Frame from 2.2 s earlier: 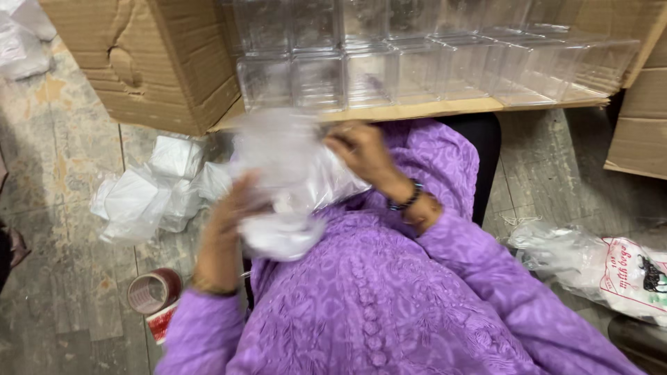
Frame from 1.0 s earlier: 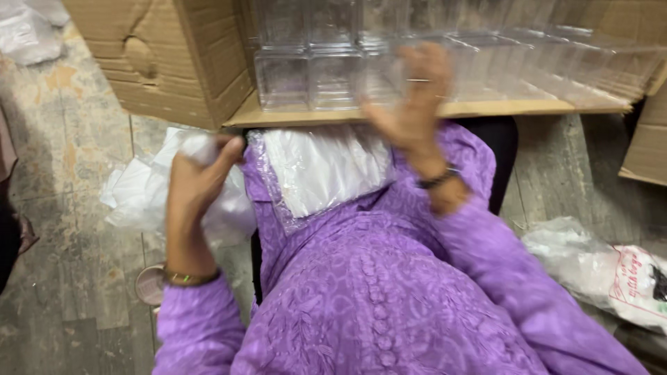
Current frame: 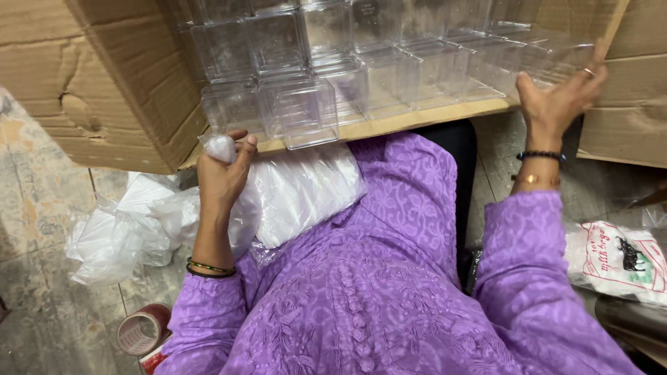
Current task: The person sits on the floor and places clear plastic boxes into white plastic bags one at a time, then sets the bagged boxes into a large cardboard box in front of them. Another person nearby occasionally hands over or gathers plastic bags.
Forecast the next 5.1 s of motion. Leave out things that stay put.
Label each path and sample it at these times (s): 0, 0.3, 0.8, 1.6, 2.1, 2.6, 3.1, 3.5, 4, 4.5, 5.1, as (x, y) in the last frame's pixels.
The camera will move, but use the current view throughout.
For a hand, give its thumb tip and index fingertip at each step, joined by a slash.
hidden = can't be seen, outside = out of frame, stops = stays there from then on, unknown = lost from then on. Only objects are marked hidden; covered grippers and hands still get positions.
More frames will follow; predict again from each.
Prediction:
bunch of thin plastic bags: (240, 208) (204, 202) (222, 207) (226, 203) (227, 207) (218, 207) (228, 199) (225, 201) (219, 206) (212, 206) (275, 187)
clear plastic box: (555, 66) (391, 89) (367, 102) stops
clear plastic box: hidden hidden outside outside outside (221, 104) (233, 119) (229, 118) stops
clear plastic box: hidden hidden hidden hidden hidden hidden hidden hidden outside outside (304, 119)
left hand: (251, 139)/(245, 135) (276, 141)/(267, 133) (228, 147)/(229, 145) (237, 155)/(239, 150) (238, 156)/(241, 153) (214, 150)/(208, 141) (229, 139)/(219, 133) (225, 135)/(217, 128) (214, 149)/(206, 142) (208, 151)/(207, 146) (295, 150)/(271, 94)
right hand: (527, 82)/(606, 40) (381, 114)/(429, 70) (326, 20)/outside (237, 11)/outside (243, 14)/outside (278, 131)/(245, 81) (476, 60)/(483, 9) (435, 98)/(450, 49) outside outside (303, 157)/(322, 64)

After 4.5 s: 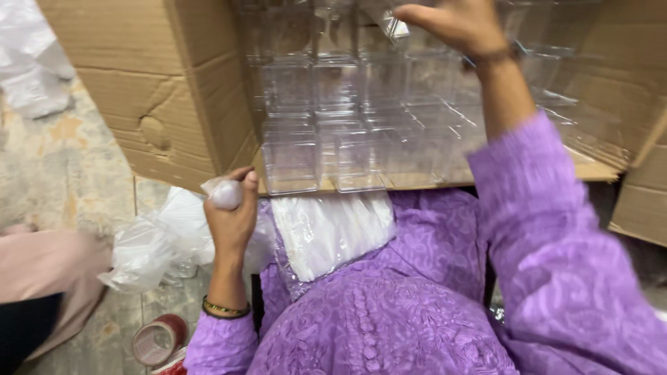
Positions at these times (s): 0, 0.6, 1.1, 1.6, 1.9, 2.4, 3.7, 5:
bunch of thin plastic bags: (250, 229) (318, 225) (313, 244) (313, 234) (303, 228) (316, 250) (266, 249) (266, 231)
clear plastic box: (417, 26) (356, 165) (349, 178) (341, 177) (342, 187) (341, 195) (524, 163) hidden
left hand: (256, 177)/(253, 171) (346, 196)/(327, 136) (305, 186)/(314, 138) (327, 197)/(319, 141) (332, 209)/(316, 148) (333, 215)/(322, 159) (285, 190)/(263, 162) (271, 172)/(270, 160)
right hand: (404, 22)/(426, 5) (350, 200)/(380, 116) (375, 155)/(362, 129) (349, 196)/(361, 141) (342, 222)/(355, 160) (339, 239)/(348, 180) (484, 181)/(534, 143) (295, 181)/(288, 131)

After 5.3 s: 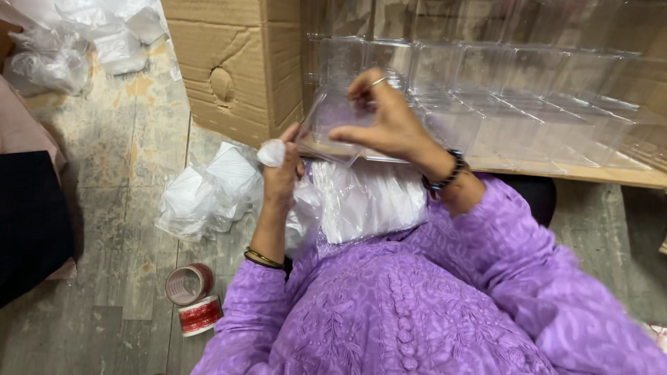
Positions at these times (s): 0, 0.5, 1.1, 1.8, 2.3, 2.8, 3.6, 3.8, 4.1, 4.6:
bunch of thin plastic bags: (298, 203) (325, 210) (333, 231) (325, 240) (320, 247) (314, 225) (324, 204) (327, 204) (315, 161) (312, 155)
clear plastic box: (333, 127) (347, 141) (359, 177) (356, 178) (341, 179) (335, 156) (340, 120) stops
thin translucent plastic bag: hidden hidden hidden hidden hidden hidden (337, 204) (341, 200) (343, 212) (351, 208)
left hand: (300, 145)/(302, 122) (340, 163)/(309, 110) (356, 209)/(340, 127) (338, 156)/(348, 127) (305, 150)/(343, 150) (327, 157)/(308, 123) (306, 143)/(321, 137) (313, 146)/(323, 144) (346, 145)/(346, 139) (355, 155)/(350, 146)
right hand: (339, 137)/(354, 99) (357, 174)/(388, 108) (363, 216)/(384, 142) (364, 220)/(371, 137) (335, 219)/(332, 157) (335, 182)/(336, 136) (347, 177)/(349, 159) (350, 186)/(367, 150) (379, 144)/(372, 141) (377, 154)/(373, 150)

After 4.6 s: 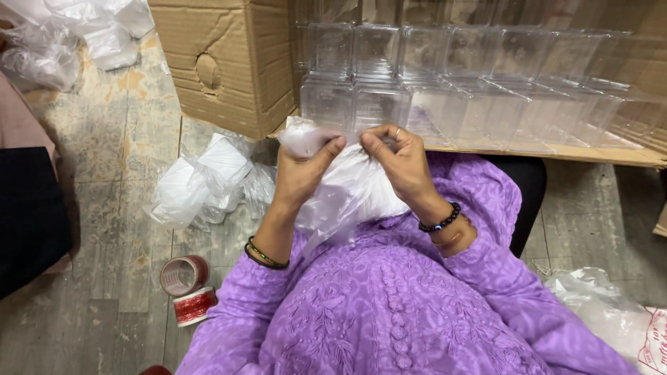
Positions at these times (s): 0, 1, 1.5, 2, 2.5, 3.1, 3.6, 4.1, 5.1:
bunch of thin plastic bags: (299, 141) (306, 145) (276, 172) (285, 176) (289, 273) (184, 257) (281, 162) (297, 151) (314, 173)
clear plastic box: (380, 111) (380, 111) (380, 111) (380, 111) (380, 111) (380, 111) (380, 111) (380, 111) (365, 127)
clear plastic box: (326, 105) (326, 105) (327, 115) (321, 145) (319, 212) (191, 175) (184, 179) stops
thin translucent plastic bag: (336, 187) (338, 189) (319, 162) (317, 166) (311, 224) (190, 186) (183, 190) stops
thin translucent plastic bag: hidden hidden hidden hidden hidden hidden (322, 192) (335, 195) (354, 155)
left hand: (341, 139)/(336, 131) (336, 136)/(337, 151) (291, 112)/(294, 103) (294, 123)/(301, 119) (313, 202)/(335, 186) (204, 182)/(180, 195) (309, 146)/(311, 142) (327, 142)/(325, 153) (339, 107)/(340, 115)
right hand: (363, 138)/(360, 134) (367, 134)/(364, 142) (360, 111)/(363, 102) (353, 117)/(355, 126) (325, 155)/(324, 152) (322, 171)/(326, 159) (337, 157)/(338, 145) (359, 147)/(359, 143) (397, 116)/(402, 124)

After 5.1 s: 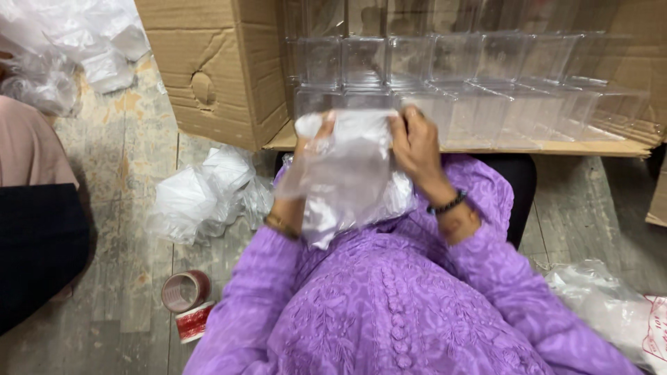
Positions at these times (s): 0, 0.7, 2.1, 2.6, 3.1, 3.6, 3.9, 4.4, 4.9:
bunch of thin plastic bags: (313, 182) (319, 256) (300, 146) (321, 148) (319, 148) (324, 158) (327, 158) (303, 252) (366, 178)
clear plastic box: (362, 133) (358, 203) (242, 192) stops
thin translucent plastic bag: (352, 161) (352, 217) (242, 197) stops
thin translucent plastic bag: hidden hidden (337, 176) (352, 198) (352, 205) (350, 209) (350, 211) (358, 216) (404, 143)
left hand: (335, 115)/(336, 124) (337, 211)/(358, 207) (314, 122)/(329, 126) (355, 140)/(352, 134) (357, 148)/(348, 139) (365, 147)/(353, 158) (360, 151)/(356, 153) (329, 179)/(341, 183) (386, 102)/(391, 103)
right hand: (392, 121)/(398, 129) (350, 173)/(346, 167) (350, 159)/(359, 140) (371, 139)/(375, 137) (383, 145)/(381, 140) (384, 148)/(381, 153) (381, 150)/(378, 160) (415, 187)/(408, 180) (451, 110)/(450, 114)

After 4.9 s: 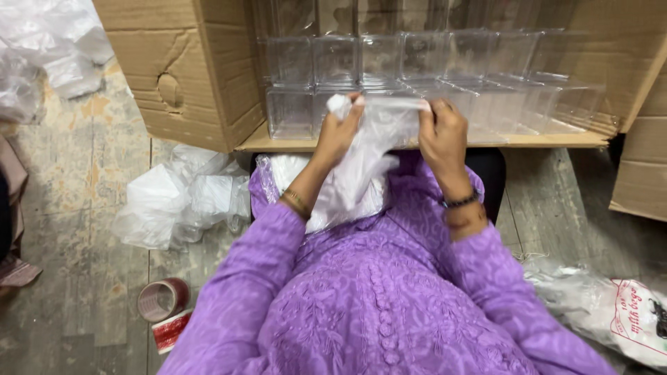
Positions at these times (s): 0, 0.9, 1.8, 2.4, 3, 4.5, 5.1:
bunch of thin plastic bags: (344, 177) (226, 271) (230, 192) (270, 178) (288, 157) (317, 233) (366, 190)
clear plastic box: (394, 120) (297, 192) (212, 195) stops
thin translucent plastic bag: (377, 141) (295, 197) (212, 200) stops
thin translucent plastic bag: hidden hidden (275, 206) (332, 161) (320, 186) (355, 189) (409, 135)
left hand: (360, 101)/(365, 102) (256, 208)/(266, 208) (276, 162)/(276, 127) (344, 148)/(329, 148) (337, 145)/(329, 144) (331, 178)/(345, 172) (403, 97)/(405, 112)
right hand: (423, 107)/(422, 111) (326, 167)/(332, 163) (321, 155)/(317, 149) (372, 127)/(373, 109) (363, 143)/(362, 125) (399, 168)/(400, 171) (461, 112)/(461, 114)

